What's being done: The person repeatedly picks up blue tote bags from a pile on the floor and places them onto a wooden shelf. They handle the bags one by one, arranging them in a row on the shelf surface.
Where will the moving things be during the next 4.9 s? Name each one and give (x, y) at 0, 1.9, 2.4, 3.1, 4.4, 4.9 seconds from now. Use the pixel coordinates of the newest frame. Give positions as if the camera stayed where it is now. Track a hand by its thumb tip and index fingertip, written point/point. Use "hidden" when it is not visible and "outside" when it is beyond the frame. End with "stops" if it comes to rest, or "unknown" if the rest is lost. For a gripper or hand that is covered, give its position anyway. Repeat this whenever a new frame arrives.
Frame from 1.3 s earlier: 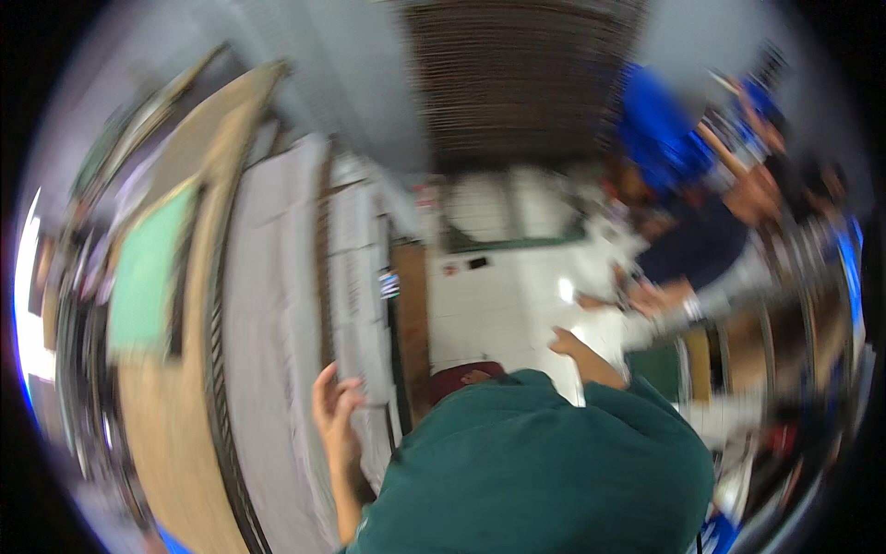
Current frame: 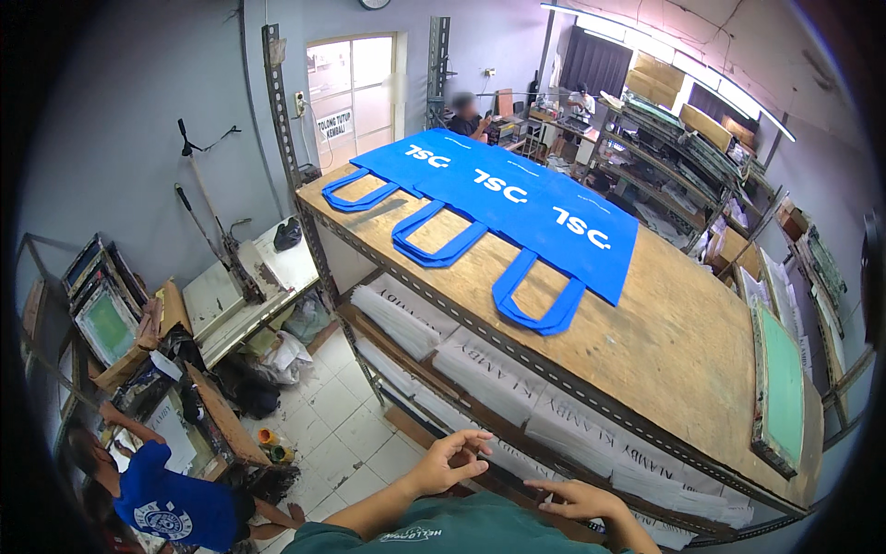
blue DSL tote bag: (498, 187) (510, 185) (447, 197) (635, 343) hidden hidden
left hand: (485, 466)/(491, 437) (474, 191)/(483, 182) (311, 88)/(345, 73) (718, 234)/(720, 220) unknown
right hand: (544, 507)/(530, 482) (634, 334)/(638, 304) (643, 336)/(649, 307) (823, 374)/(800, 324) unknown

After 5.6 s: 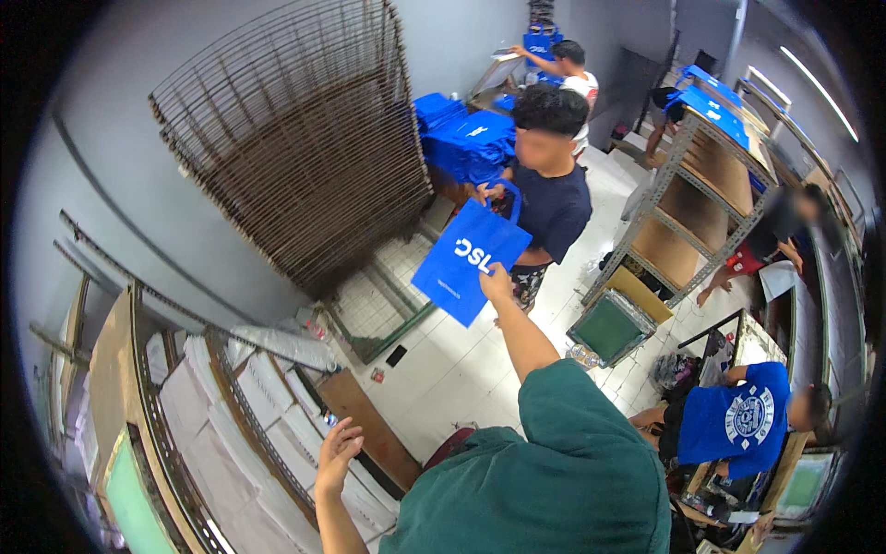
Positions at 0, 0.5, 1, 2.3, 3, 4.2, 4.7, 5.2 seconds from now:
blue DSL tote bag: (468, 259) (422, 224) stops
left hand: (360, 443)/(350, 422) (385, 479)/(375, 463) (382, 485)/(371, 470) (383, 488)/(369, 474) (389, 476)/(375, 462) (381, 483)/(371, 469) (384, 490)/(373, 477) (386, 495)/(374, 483)
right hand: (481, 276)/(489, 271) (503, 402)/(507, 400) (473, 375)/(471, 367) (482, 384)/(480, 380) (500, 377)/(498, 373) (509, 389)/(509, 386) (500, 388)/(498, 384) (481, 315)/(481, 312)

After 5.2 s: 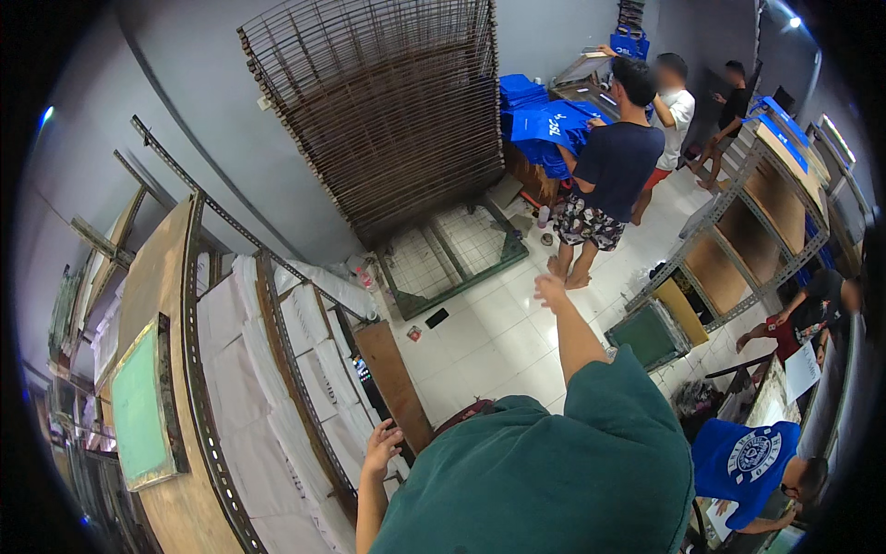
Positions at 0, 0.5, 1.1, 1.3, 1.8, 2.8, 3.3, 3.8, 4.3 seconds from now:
blue DSL tote bag: (544, 126) (544, 126) (544, 126) (505, 219) (274, 337) hidden hidden hidden hidden
left hand: (401, 434)/(392, 421) (398, 441)/(389, 431) (399, 440)/(391, 431) (399, 426)/(391, 414) (354, 329)/(344, 310) unknown
right hand: (534, 282)/(534, 281) (529, 230)/(533, 232) (583, 233)/(582, 244) (569, 244)/(567, 253) (379, 283)/(370, 281) unknown

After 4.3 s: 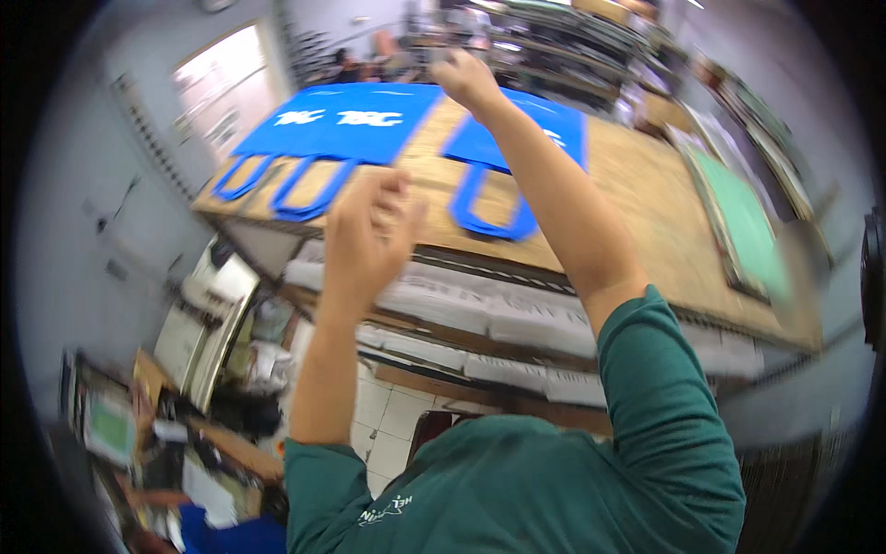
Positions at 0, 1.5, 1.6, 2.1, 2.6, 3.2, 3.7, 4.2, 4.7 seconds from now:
blue DSL tote bag: (533, 134) (482, 95) (461, 100) (437, 133) (447, 130) stops
blue DSL tote bag: hidden (623, 511) (629, 506) (660, 453) (713, 419) (784, 247) (668, 123) (549, 146) (543, 145)
left hand: (408, 202)/(396, 181) (417, 85)/(407, 74) (394, 104)/(383, 93) (374, 151)/(365, 140) (441, 154)/(422, 119) (797, 180)/(788, 183) outside (425, 168)/(379, 137) unknown
right hand: (429, 73)/(441, 64) (645, 534)/(649, 535) (654, 529)/(657, 530) (676, 484)/(680, 486) (758, 448)/(758, 444) (765, 252)/(779, 238) (732, 203)/(724, 176) (611, 179)/(602, 163) (605, 172)/(594, 162)

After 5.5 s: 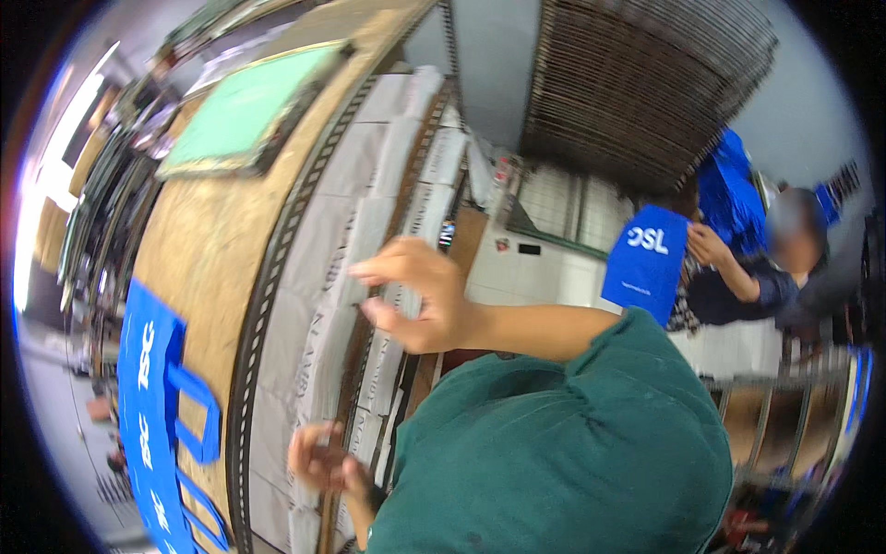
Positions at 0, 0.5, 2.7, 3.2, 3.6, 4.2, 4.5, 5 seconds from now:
blue DSL tote bag: (645, 260) (643, 258) (155, 250) (162, 262) (163, 267) (171, 244) stops
left hand: (361, 466)/(309, 437) (500, 326)/(493, 290) (97, 356)/(82, 364) (181, 379)/(151, 380) (302, 377)/(231, 338) (430, 327)/(428, 323) (445, 330)/(441, 332) (469, 309)/(460, 303)
right hand: (383, 303)/(369, 277) (678, 256)/(679, 269) (212, 191)/(198, 180) (205, 201)/(195, 204) (201, 206)/(199, 194) (438, 198)/(431, 145) (577, 312)/(587, 291) (622, 409)/(630, 408)

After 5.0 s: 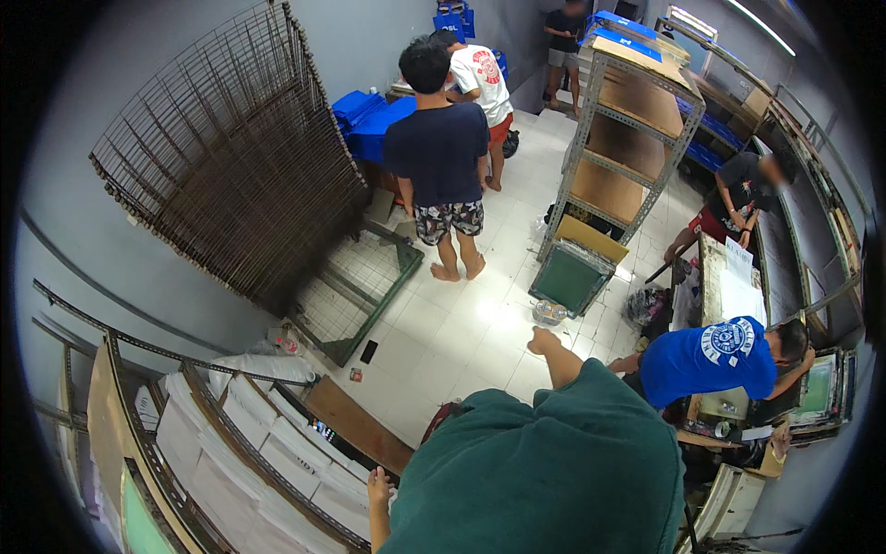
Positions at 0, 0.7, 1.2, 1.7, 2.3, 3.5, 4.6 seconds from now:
left hand: (381, 467)/(376, 467) (396, 479)/(393, 481) (395, 483)/(392, 485) (406, 502)/(405, 504) (435, 521)/(439, 521) (565, 530)/(570, 534) (506, 535)/(505, 540)
right hand: (531, 344)/(534, 331) (499, 343)/(498, 329) (488, 342)/(485, 326) (453, 350)/(447, 343) (407, 371)/(398, 366) (362, 482)/(363, 493) (356, 426)/(346, 429)

